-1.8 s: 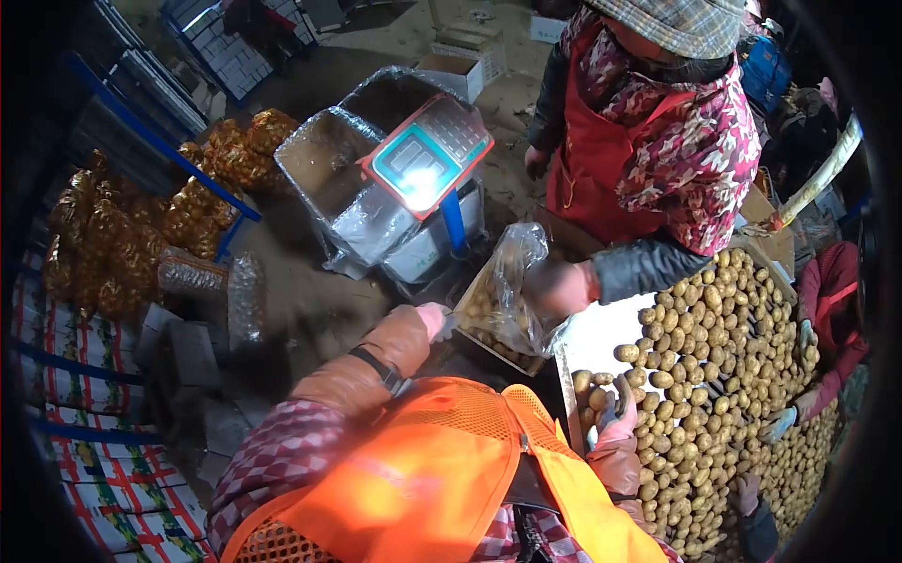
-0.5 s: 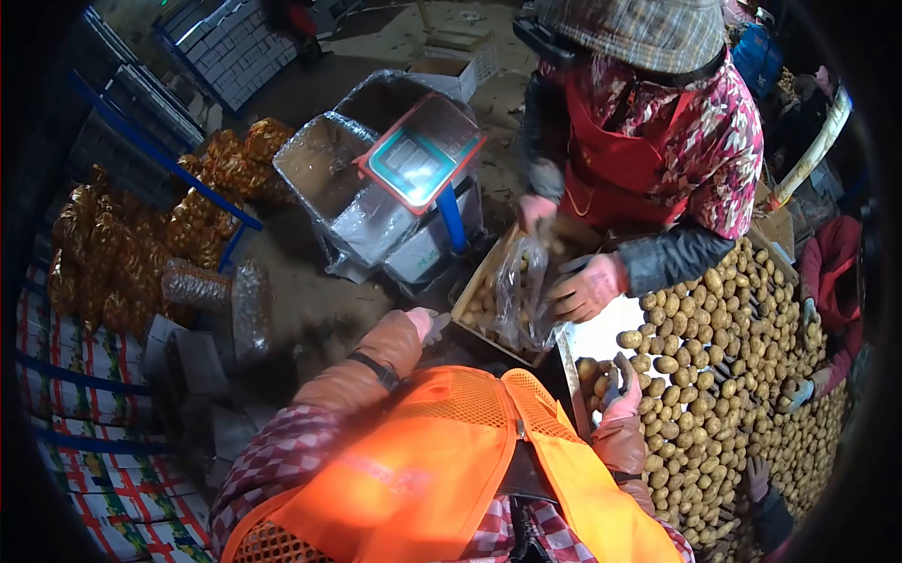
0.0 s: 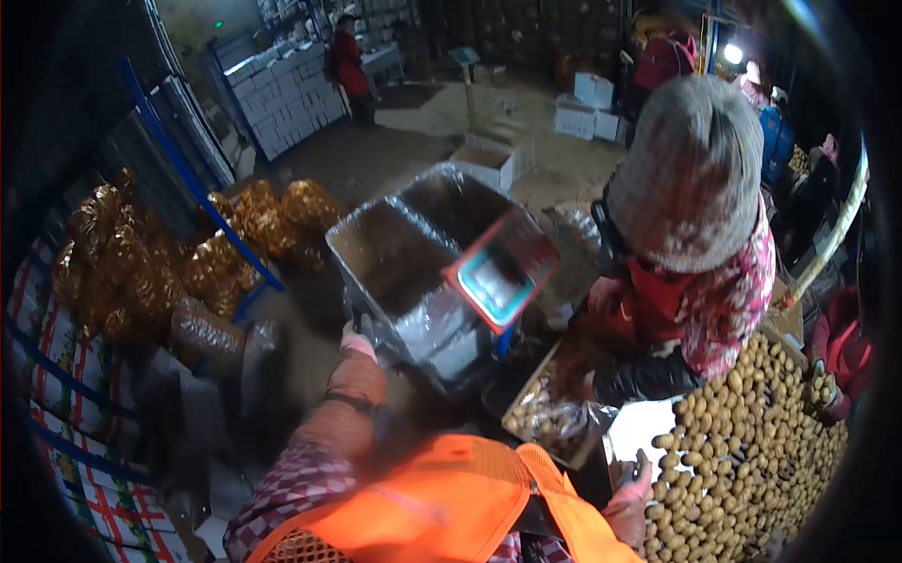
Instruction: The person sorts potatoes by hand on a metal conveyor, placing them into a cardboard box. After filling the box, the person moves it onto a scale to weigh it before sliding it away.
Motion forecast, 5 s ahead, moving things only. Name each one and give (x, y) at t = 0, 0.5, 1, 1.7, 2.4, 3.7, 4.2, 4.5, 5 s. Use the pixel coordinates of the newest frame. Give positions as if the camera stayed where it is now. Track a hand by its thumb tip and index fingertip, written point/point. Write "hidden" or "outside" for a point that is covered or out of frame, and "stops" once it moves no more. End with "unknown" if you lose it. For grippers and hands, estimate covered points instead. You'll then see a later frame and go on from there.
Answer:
plastic-lined cardboard box: (399, 279) (387, 262) (347, 326) (431, 433) (550, 423) (634, 381) (634, 381) (634, 381) (593, 383)
left hand: (367, 314)/(360, 318) (366, 308)/(367, 301) (310, 376)/(301, 370) (373, 468)/(359, 462) (503, 424)/(493, 419) (621, 385)/(615, 380) (645, 444)/(655, 427) (634, 406)/(640, 401) (564, 389)/(560, 383)
right hand: (644, 456)/(641, 456) (614, 501)/(624, 492) (620, 468)/(632, 461) (609, 525)/(639, 499) (611, 524)/(637, 502) (625, 519)/(645, 497) (700, 474)/(708, 459) (691, 463)/(690, 457) (720, 458)/(713, 457)

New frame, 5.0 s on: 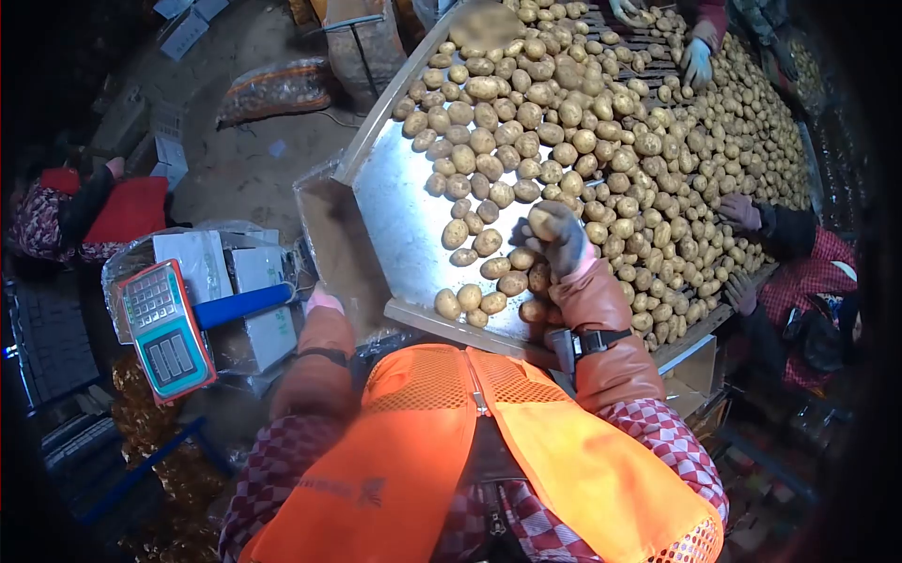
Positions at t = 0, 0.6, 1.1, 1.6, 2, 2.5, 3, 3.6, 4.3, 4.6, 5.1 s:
handful of potatoes: (544, 222) hidden hidden (536, 190) (592, 274) (681, 416) hidden hidden hidden hidden hidden
left hand: (328, 289)/(324, 284) (355, 281)/(334, 266) (362, 278)/(343, 263) (436, 265)/(435, 231) (464, 247)/(460, 230) (491, 261)/(495, 241) (477, 249)/(483, 233) (524, 252)/(527, 229) (540, 284)/(559, 258) (584, 297)/(603, 276) (517, 289)/(529, 264)
right hand: (545, 210)/(534, 213) (498, 136)/(507, 130) (498, 146)/(508, 146) (567, 204)/(553, 199) (597, 269)/(582, 263) (676, 401)/(681, 391) (527, 333)/(528, 322) (623, 338)/(633, 331) (642, 348)/(629, 335) (648, 370)/(641, 355) (629, 305)/(632, 282)

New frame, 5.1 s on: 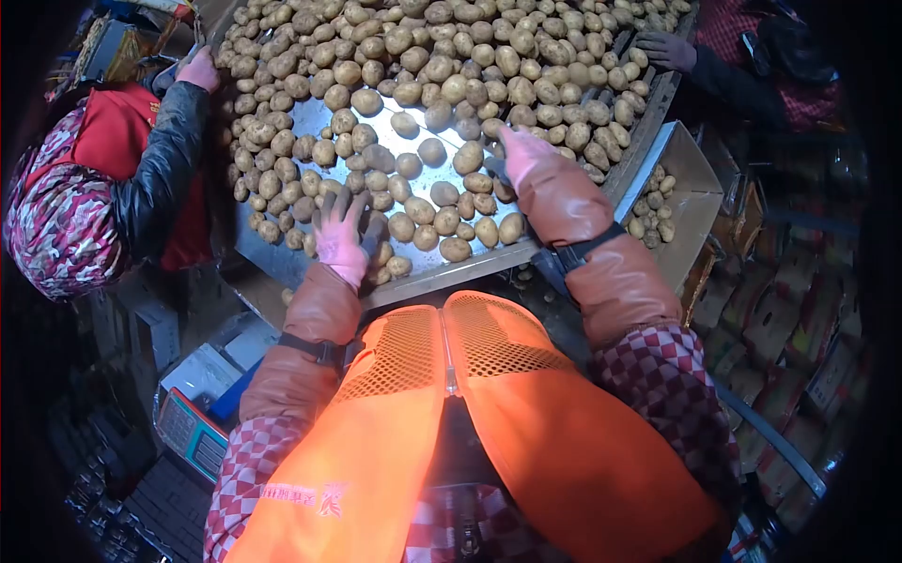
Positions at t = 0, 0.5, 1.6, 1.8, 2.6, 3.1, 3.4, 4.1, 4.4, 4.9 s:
potato: hidden hidden hidden hidden hidden (530, 165) (618, 173) hidden hidden hidden
left hand: (375, 223)/(365, 195) (361, 250)/(348, 219) unknown
right hand: (514, 151)/(501, 128) (647, 171)/(642, 166) (592, 144)/(590, 131) (597, 139)/(606, 122) (696, 241)/(690, 226) (544, 170)/(543, 146) (625, 167)/(619, 158) (610, 169)/(615, 155) (481, 173)/(485, 149) (444, 180)/(440, 142)

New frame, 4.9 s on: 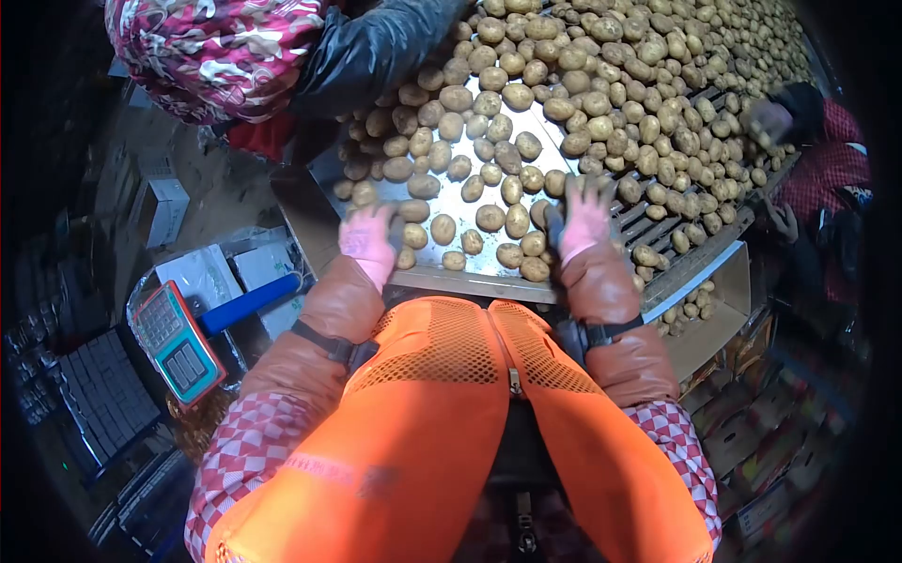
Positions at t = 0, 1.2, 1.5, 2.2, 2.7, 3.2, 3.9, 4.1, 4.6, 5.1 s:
potato: hidden (521, 157) (527, 161) (559, 196) (602, 261) (658, 313) hidden hidden hidden hidden
left hand: (395, 230)/(398, 208) (359, 247)/(357, 226) (401, 147)/(401, 109) (419, 150)/(437, 121) (458, 151)/(456, 134) (663, 263)/(673, 244) (479, 238)/(482, 196) (422, 226)/(413, 196) (410, 190)/(413, 164) (426, 216)/(422, 188)
right hand: (556, 207)/(571, 173) (515, 178)/(507, 171) (519, 184)/(516, 178) (548, 217)/(555, 173) (607, 258)/(593, 240) (665, 313)/(652, 293) (694, 255)/(681, 235) (622, 223)/(609, 204) (537, 229)/(545, 196) (479, 156)/(471, 146)

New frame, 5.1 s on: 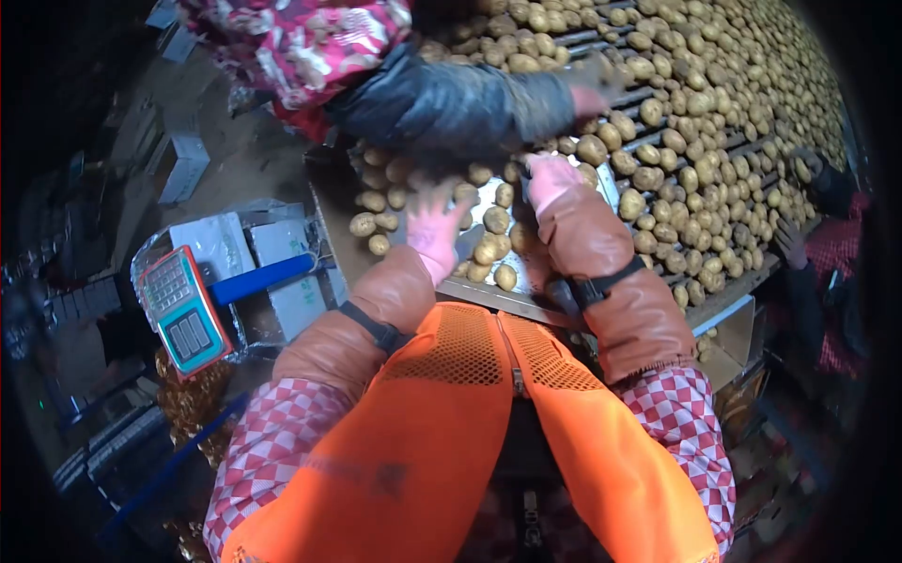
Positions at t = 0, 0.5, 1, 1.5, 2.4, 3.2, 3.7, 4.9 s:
potato: hidden hidden (525, 173) (554, 196) hidden hidden hidden hidden
left hand: (466, 225)/(468, 197) (453, 254)/(473, 222) (410, 159)/(405, 154) (457, 166)/(463, 141) (635, 230)/(621, 235) (589, 174)/(592, 140) (580, 175)/(585, 162) (625, 203)/(629, 175)
right hand: (528, 176)/(521, 164) (514, 157)/(512, 150) (529, 174)/(526, 163) (560, 189)/(550, 188) (629, 319)/(611, 309) (662, 281)/(655, 265) (633, 251)/(629, 233) (714, 354)/(715, 337)

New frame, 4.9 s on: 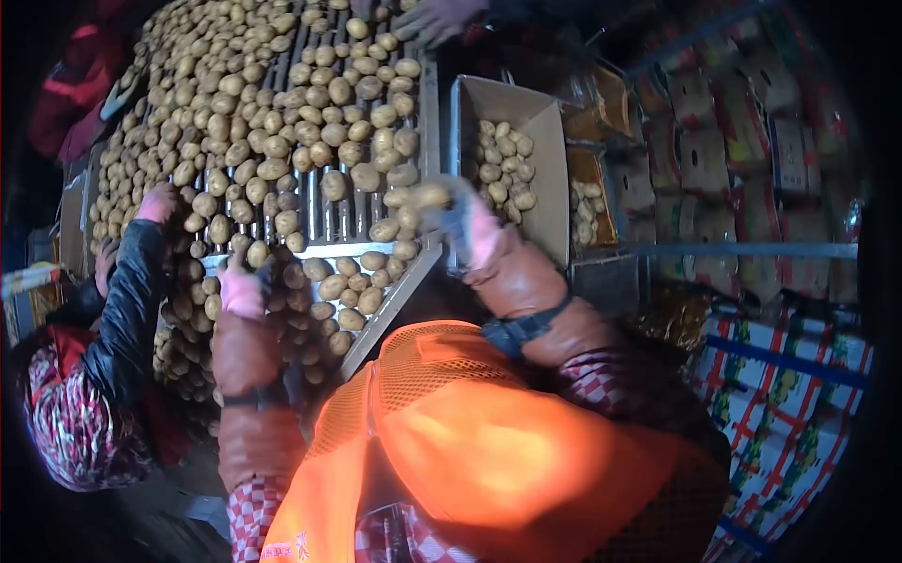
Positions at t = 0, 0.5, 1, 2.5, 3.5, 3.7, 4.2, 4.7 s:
left hand: (270, 257)/(253, 240) (363, 227)/(360, 207) (270, 353)/(243, 334) (289, 373)/(263, 350) (297, 340)/(294, 324) (307, 337)/(300, 324) (258, 336)/(259, 325) (300, 342)/(294, 330)
right hand: (440, 193)/(430, 180) (547, 196)/(546, 186) (386, 265)/(381, 223) (356, 181)/(359, 175) (300, 272)/(296, 249) (320, 319)/(318, 308) (316, 322)/(309, 315) (319, 260)/(323, 258)

